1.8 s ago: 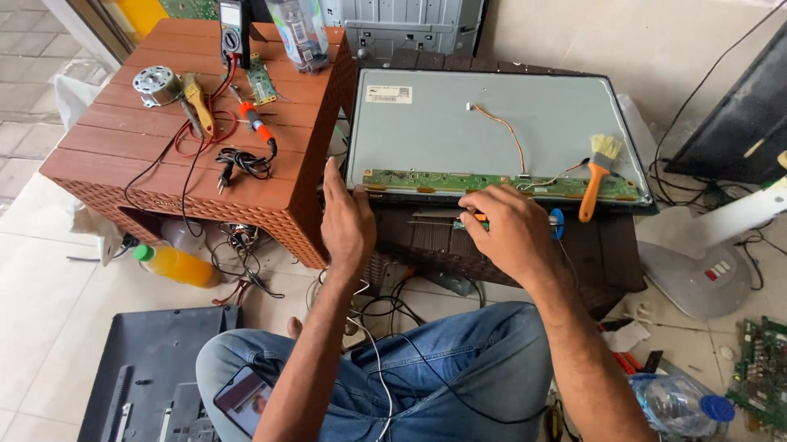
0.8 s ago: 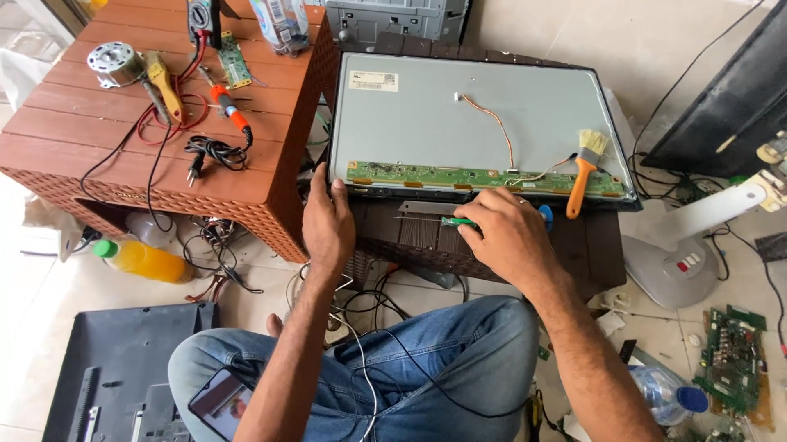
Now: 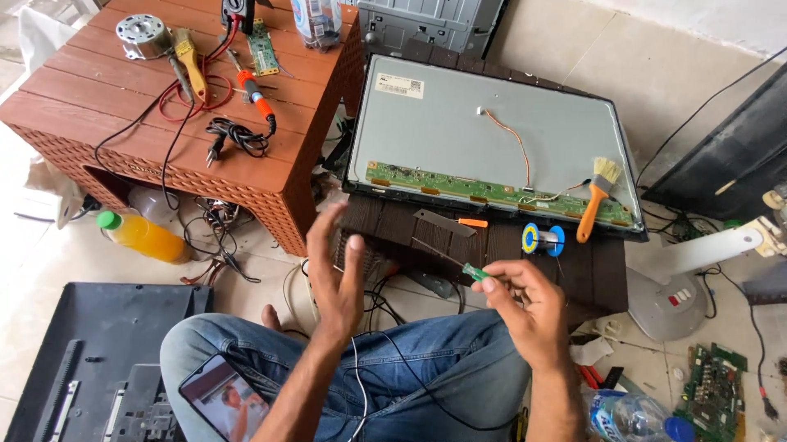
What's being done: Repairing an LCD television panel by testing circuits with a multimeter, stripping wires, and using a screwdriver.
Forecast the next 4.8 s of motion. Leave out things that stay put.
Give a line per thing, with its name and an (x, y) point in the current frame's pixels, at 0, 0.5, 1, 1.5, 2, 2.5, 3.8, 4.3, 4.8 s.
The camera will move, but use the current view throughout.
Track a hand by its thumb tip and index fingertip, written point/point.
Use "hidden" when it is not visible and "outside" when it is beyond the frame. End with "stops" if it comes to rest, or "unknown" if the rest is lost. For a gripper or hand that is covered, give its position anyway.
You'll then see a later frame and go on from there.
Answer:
green-handled screwdriver: (464, 266) (454, 304) (463, 254) (433, 182) (432, 182) (429, 184) (416, 182) (421, 183) (423, 182)
left hand: (355, 235)/(339, 198) (397, 296)/(405, 296) (365, 255)/(373, 263) (346, 177)/(338, 161) (343, 175)/(337, 150) (345, 178)/(338, 153) (342, 178)/(333, 152) (345, 183)/(335, 161) (345, 183)/(337, 161)
right hand: (484, 279)/(482, 271) (486, 308)/(478, 295) (466, 251)/(467, 245) (433, 174)/(436, 182) (431, 174)/(433, 184) (429, 174)/(432, 187) (416, 179)/(417, 194) (424, 191)/(425, 191) (428, 192)/(427, 194)

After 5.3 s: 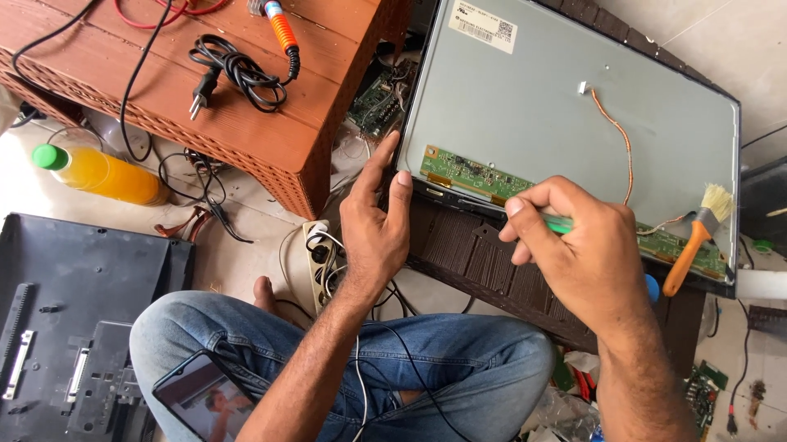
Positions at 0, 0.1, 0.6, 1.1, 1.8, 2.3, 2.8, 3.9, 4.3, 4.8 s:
green-handled screwdriver: (521, 216) (520, 213) (520, 205) (518, 198) (529, 177) (541, 163) (532, 164) stops
left hand: (403, 177)/(393, 140) (403, 177)/(392, 140) (404, 175)/(392, 137) (402, 175)/(389, 135) (493, 206)/(490, 199) (497, 207)/(487, 201) (498, 209)/(480, 207) (492, 208)/(475, 205) (498, 205)/(479, 202) (500, 207)/(480, 204)
right hand: (515, 210)/(515, 220) (511, 208)/(511, 217) (504, 211)/(506, 215) (510, 216)/(507, 217) (516, 199)/(520, 172) (519, 160)/(520, 161) (516, 177)/(507, 145) (507, 148)/(525, 160) (512, 150)/(531, 164) (516, 148)/(531, 163)

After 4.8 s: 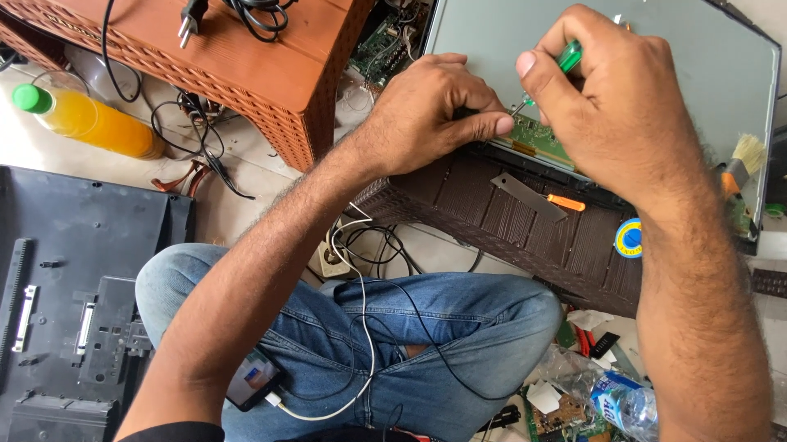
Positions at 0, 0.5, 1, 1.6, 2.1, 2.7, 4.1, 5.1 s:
green-handled screwdriver: (545, 80) (545, 79) (548, 81) (551, 80) (543, 81) (523, 112) (609, 252) hidden
left hand: (509, 134)/(488, 136) (509, 133)/(490, 133) (514, 131)/(489, 130) (512, 132)/(490, 130) (512, 130)/(483, 130) (506, 152)/(473, 141) (544, 239)/(557, 204) (537, 252)/(558, 218)
right hand: (528, 64)/(544, 81) (527, 64)/(544, 80) (527, 67)/(546, 77) (529, 62)/(546, 79) (519, 70)/(535, 80) (508, 131)/(508, 126) (605, 263)/(615, 249) (577, 205)/(576, 203)

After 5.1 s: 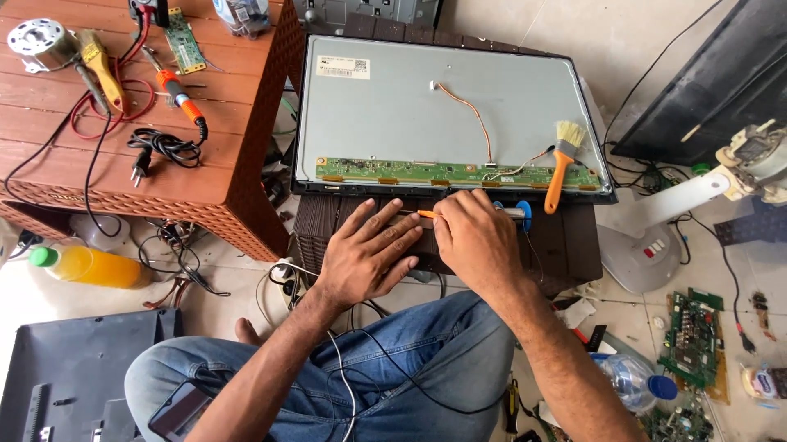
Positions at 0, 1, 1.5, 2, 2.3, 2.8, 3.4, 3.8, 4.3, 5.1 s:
small orange screwdriver: (424, 214) (425, 280) (414, 311) (388, 333) (384, 343) (388, 346) (393, 351) (383, 368) (323, 380) (308, 381)
left hand: (415, 258)/(421, 228) (405, 277)/(416, 267) (378, 306)/(393, 303) (344, 319)/(363, 318) (340, 328)/(356, 329) (352, 324)/(368, 330) (360, 328)/(377, 336) (347, 346)/(366, 354) (290, 353)/(312, 358) (279, 345)/(295, 356)
right hand: (440, 216)/(439, 215) (440, 297)/(441, 285) (437, 327)/(436, 316) (412, 348)/(404, 339) (412, 354)/(404, 349) (409, 360)/(402, 356) (411, 366)/(400, 356) (403, 382)/(395, 367) (340, 397)/(330, 380) (322, 388)/(318, 388)

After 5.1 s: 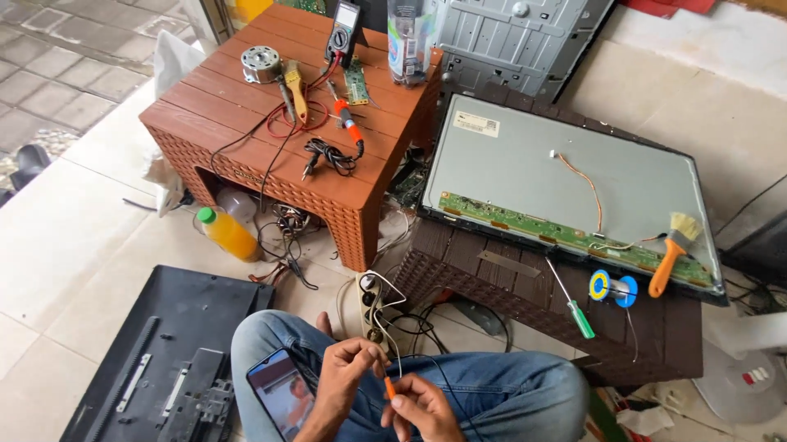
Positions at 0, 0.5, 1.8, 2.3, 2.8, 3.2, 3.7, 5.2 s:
small orange screwdriver: (389, 384) (406, 374) (416, 374) (419, 384) (433, 401) (445, 405) (463, 410) (442, 347)
left hand: (374, 344)/(383, 359) (384, 340)/(394, 356) (384, 343)/(390, 355) (368, 338)/(376, 352) (392, 357)/(402, 349) (393, 349)/(404, 349) (454, 371)/(451, 378) (431, 320)/(429, 323)
right hand: (397, 397)/(391, 397) (416, 387)/(404, 382) (431, 390)/(424, 381) (450, 415)/(439, 403) outside/(471, 436) outside/(450, 422) outside outside

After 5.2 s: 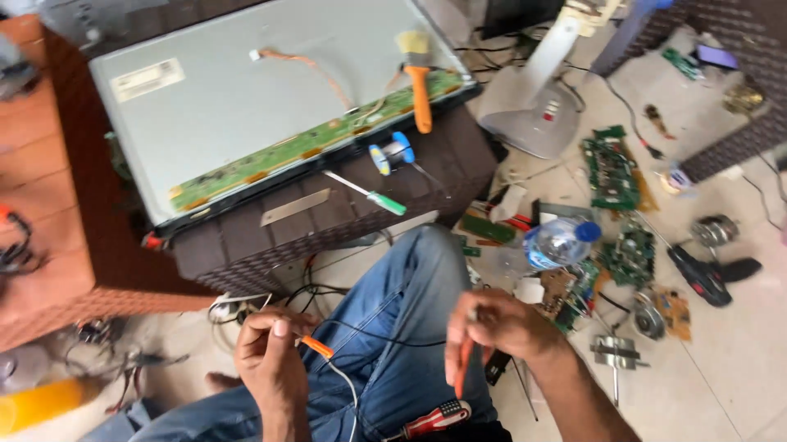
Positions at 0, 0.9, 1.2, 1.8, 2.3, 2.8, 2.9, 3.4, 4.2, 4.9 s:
small orange screwdriver: (310, 343) (271, 207) (282, 202) stops
red-handled cutting pliers: (467, 344) (392, 285) (388, 327) (390, 323) (366, 334) (364, 356) (370, 361) (441, 285) (379, 360) (466, 328)
left hand: (283, 326)/(284, 329) (256, 241)/(249, 228) (268, 224)/(264, 213) (306, 285)/(307, 272) (353, 306)/(364, 305) (325, 310)/(345, 333) (293, 312)/(318, 336) (321, 331)/(328, 351) (337, 334)/(330, 320) (335, 329)/(329, 335)
right hand: (477, 331)/(461, 337) (383, 287)/(352, 262) (388, 328)/(366, 319) (380, 337)/(368, 325) (367, 340)/(365, 356) (370, 359)/(353, 375) (376, 363)/(354, 378) (432, 300)/(447, 307) (391, 374)/(386, 360) (459, 352)/(451, 325)

